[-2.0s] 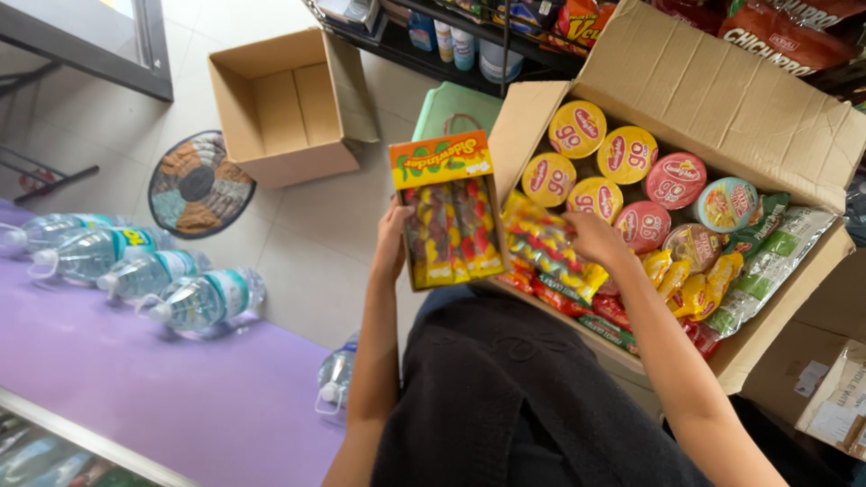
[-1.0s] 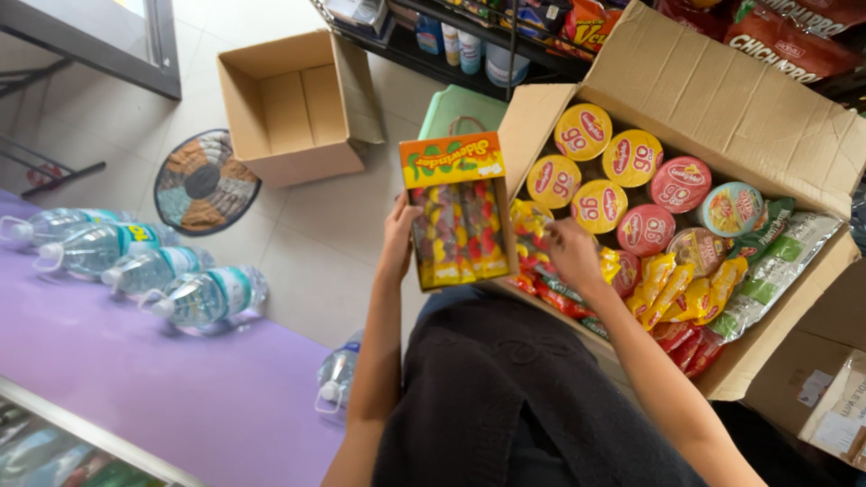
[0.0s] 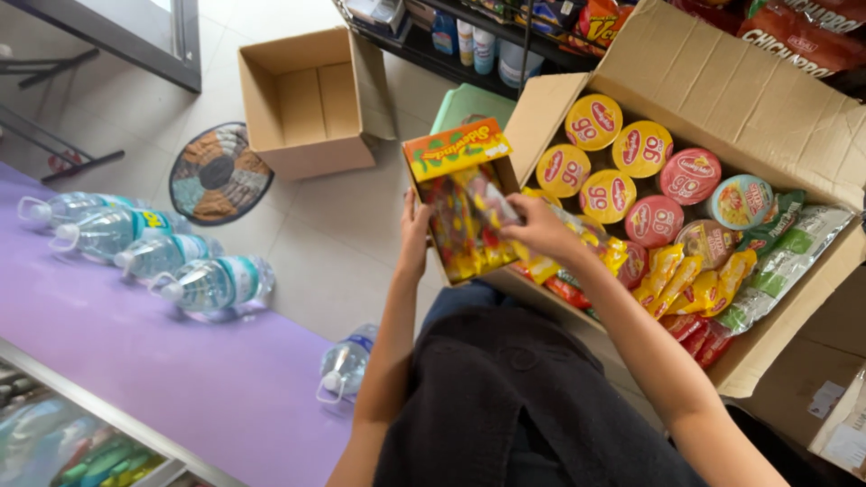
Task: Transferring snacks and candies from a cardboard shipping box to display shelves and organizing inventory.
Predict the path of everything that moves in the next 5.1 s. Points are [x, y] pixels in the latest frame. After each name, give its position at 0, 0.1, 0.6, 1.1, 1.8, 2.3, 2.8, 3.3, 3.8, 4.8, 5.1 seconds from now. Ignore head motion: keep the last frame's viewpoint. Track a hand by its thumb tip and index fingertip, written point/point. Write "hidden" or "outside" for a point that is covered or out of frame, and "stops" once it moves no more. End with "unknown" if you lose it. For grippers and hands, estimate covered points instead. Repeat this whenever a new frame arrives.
orange and yellow Sidewinder candy box: [465, 202] [468, 199] [423, 177] [448, 170] [457, 163] [475, 170] [427, 159] [465, 172] [476, 179] [481, 180] [462, 160]
yellow-edged gummy candy packs: [498, 214] [528, 210] [569, 224] [565, 235] [571, 237] [573, 235] hidden hidden hidden hidden hidden
yellow-edged gummy candy packs: hidden hidden hidden [476, 182] [484, 173] [472, 185] [571, 218] [571, 253] [591, 225] stops
yellow-edged gummy candy packs: hidden hidden hidden hidden hidden hidden hidden [497, 180] [507, 187] [498, 187] [567, 177]
left hand: [427, 207]/[412, 188] [425, 205]/[412, 188] [375, 192]/[394, 176] [399, 177]/[407, 172] [409, 166]/[416, 160] [429, 175]/[427, 146] [383, 167]/[393, 155] [421, 176]/[425, 161] [429, 180]/[431, 155] [439, 185]/[422, 163] [428, 169]/[410, 150]
right hand: [502, 233]/[499, 211] [528, 229]/[522, 206] [556, 260]/[560, 226] [546, 270]/[544, 254] [554, 239]/[560, 241] [473, 209]/[486, 157] [567, 259]/[577, 220] [548, 288]/[536, 271] [575, 189]/[576, 177] [499, 206]/[512, 170] [547, 218]/[549, 170]

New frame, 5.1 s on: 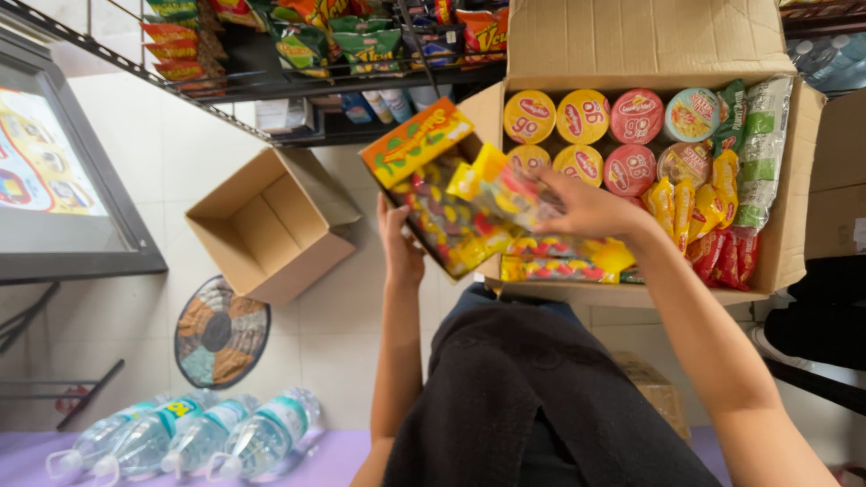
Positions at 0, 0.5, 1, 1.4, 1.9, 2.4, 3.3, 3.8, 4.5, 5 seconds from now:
orange and yellow Sidewinder candy box: [437, 188] [395, 195] [401, 200] [412, 201] [453, 197] [476, 199] [434, 202] [427, 204] stops
yellow-edged gummy candy packs: [530, 203] [575, 249] [577, 251] [563, 249] [569, 262] [569, 262] [569, 262] [569, 262] hidden hidden
yellow-edged gummy candy packs: hidden hidden hidden [433, 218] [472, 222] [480, 225] [585, 221] [571, 232] [575, 241] [571, 239]
left hand: [404, 211]/[385, 192] [358, 219]/[353, 203] [364, 225]/[352, 205] [373, 226]/[363, 199] [417, 224]/[395, 200] [434, 227]/[404, 201] [398, 228]/[374, 214] [392, 229]/[371, 212] stops
right hand: [534, 230]/[524, 178] [590, 260]/[578, 251] [577, 249]/[570, 219] [566, 248]/[567, 221] [504, 203]/[502, 181] [468, 243]/[493, 195] [601, 248]/[595, 201] [596, 237]/[590, 211] [578, 268]/[564, 251] [565, 279]/[550, 247]

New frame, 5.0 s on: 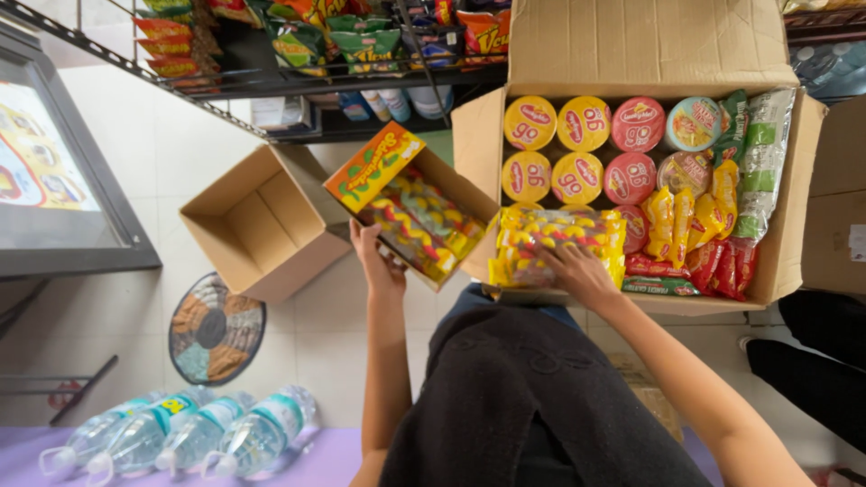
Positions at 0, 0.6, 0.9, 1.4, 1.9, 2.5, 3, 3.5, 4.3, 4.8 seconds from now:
orange and yellow Sidewinder candy box: [411, 204] [411, 205] [410, 203] [426, 200] [470, 185] [464, 185] [390, 188] [406, 192] [409, 193] [425, 188]
yellow-edged gummy candy packs: [559, 239] [556, 235] [560, 219] [568, 228] [568, 228] [568, 228] [568, 228] hidden hidden hidden
yellow-edged gummy candy packs: hidden hidden hidden [444, 214] [462, 205] [456, 216] [550, 194] [551, 217] [556, 216] [565, 221]
left hand: [376, 227]/[356, 213] [377, 229]/[354, 215] [374, 226]/[355, 208] [386, 225]/[366, 202] [425, 216]/[408, 184] [418, 217]/[402, 190] [359, 221]/[341, 202] [374, 223]/[353, 205] [376, 222]/[356, 205] [390, 219]/[369, 203]
right hand: [554, 278]/[538, 246] [556, 262]/[563, 216] [581, 218]/[576, 193] [562, 176]/[559, 167] [459, 200]/[480, 144] [459, 224]/[470, 189] [570, 210]/[573, 160] [564, 233]/[555, 197] [574, 237]/[564, 204] [572, 179]/[578, 157]

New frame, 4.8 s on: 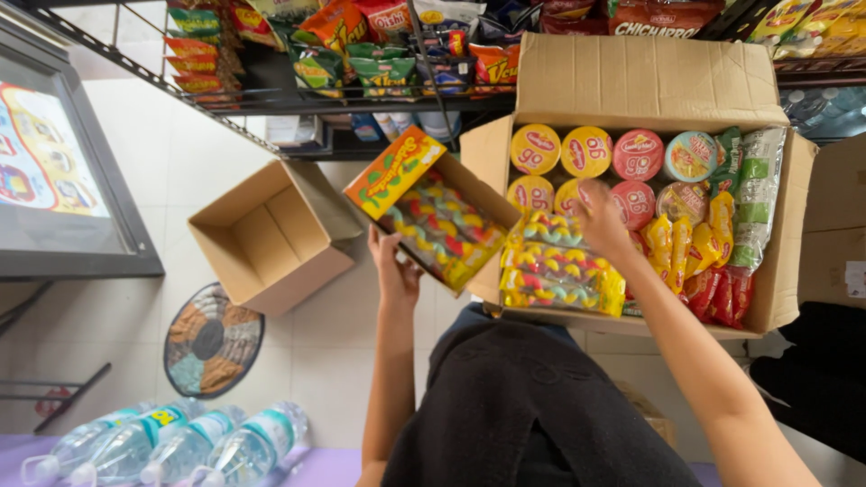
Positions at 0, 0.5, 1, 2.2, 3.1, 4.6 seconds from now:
orange and yellow Sidewinder candy box: [432, 208] [476, 203] [498, 202] [419, 220] [434, 226] [447, 212]
yellow-edged gummy candy packs: hidden [488, 225] [492, 227] [571, 222] [561, 236] [568, 233]
yellow-edged gummy candy packs: hidden hidden hidden [438, 228] [452, 239] [465, 229]
left hand: [397, 238]/[377, 221] [436, 230]/[416, 204] [455, 232]/[427, 209] [389, 244]/[363, 236] [400, 249]/[376, 240] [407, 243]/[386, 220]
right hand: [572, 204]/[577, 183] [496, 217]/[488, 202] [474, 242]/[484, 204] [579, 239]/[576, 205] [560, 252]/[546, 221] [549, 172]/[546, 162]

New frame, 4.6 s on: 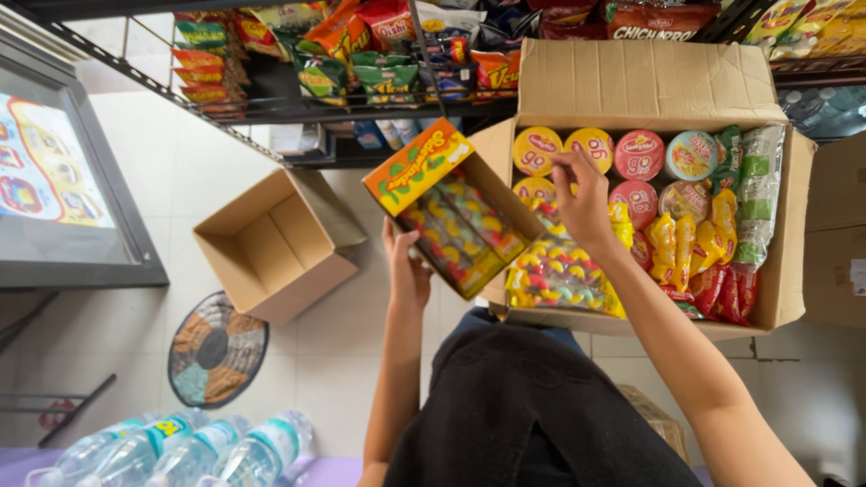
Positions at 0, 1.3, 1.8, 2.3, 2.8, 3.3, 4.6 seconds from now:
orange and yellow Sidewinder candy box: [453, 207] [460, 202] [412, 214] [426, 215] [425, 217] [422, 216] [498, 199]
yellow-edged gummy candy packs: [471, 225] [503, 239] [573, 247] [574, 240] [570, 241] [571, 239] [594, 250]
yellow-edged gummy candy packs: hidden hidden [430, 228] [448, 228] [447, 232] [443, 232] [516, 217]
left hand: [414, 236]/[392, 213] [428, 227]/[401, 205] [383, 237]/[355, 232] [397, 236]/[369, 227] [395, 238]/[370, 230] [392, 239]/[366, 229] [458, 228]/[430, 206]
right hand: [555, 170]/[552, 160] [500, 243]/[496, 236] [599, 244]/[594, 227] [586, 245]/[579, 218] [564, 279]/[562, 238] [570, 276]/[557, 246] [479, 252]/[493, 205]

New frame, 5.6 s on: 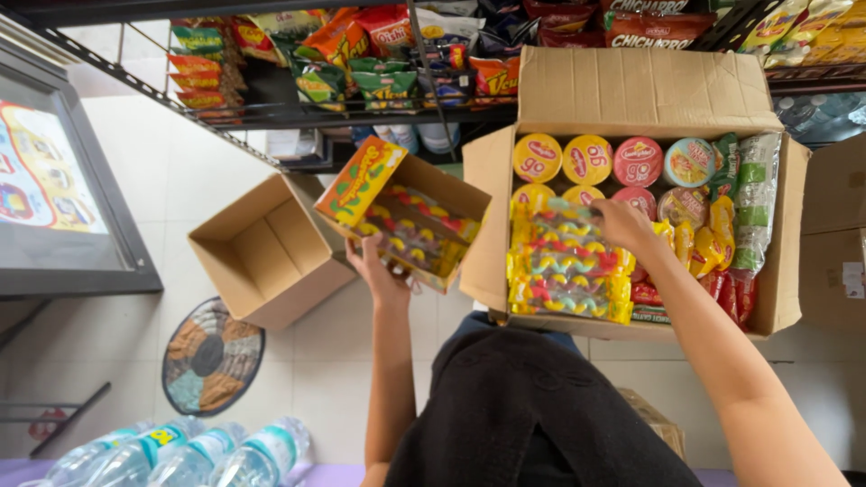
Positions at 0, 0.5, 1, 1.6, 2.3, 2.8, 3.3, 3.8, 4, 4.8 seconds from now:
orange and yellow Sidewinder candy box: [403, 214] [410, 213] [442, 204] [514, 202] [521, 208] [507, 214] [397, 216] [414, 219] [399, 222] [406, 222]
yellow-edged gummy candy packs: [414, 231] [422, 230] [455, 226] [508, 236] [505, 249] [503, 241] [583, 206] [558, 213] [558, 203] [549, 214]
left hand: [377, 238]/[350, 233] [380, 238]/[355, 229] [405, 237]/[385, 211] [482, 237]/[437, 207] [482, 242]/[445, 211] [463, 233]/[442, 212] [366, 235]/[356, 228] [380, 237]/[361, 234] [368, 240]/[347, 238] [372, 240]/[361, 231]
right hand: [591, 222]/[591, 210] [572, 215]/[570, 197] [577, 166]/[582, 162] [483, 244]/[511, 183] [485, 246]/[501, 210] [492, 250]/[489, 232] [604, 219]/[608, 192] [575, 224]/[566, 203] [581, 216]/[575, 195] [567, 228]/[559, 221]

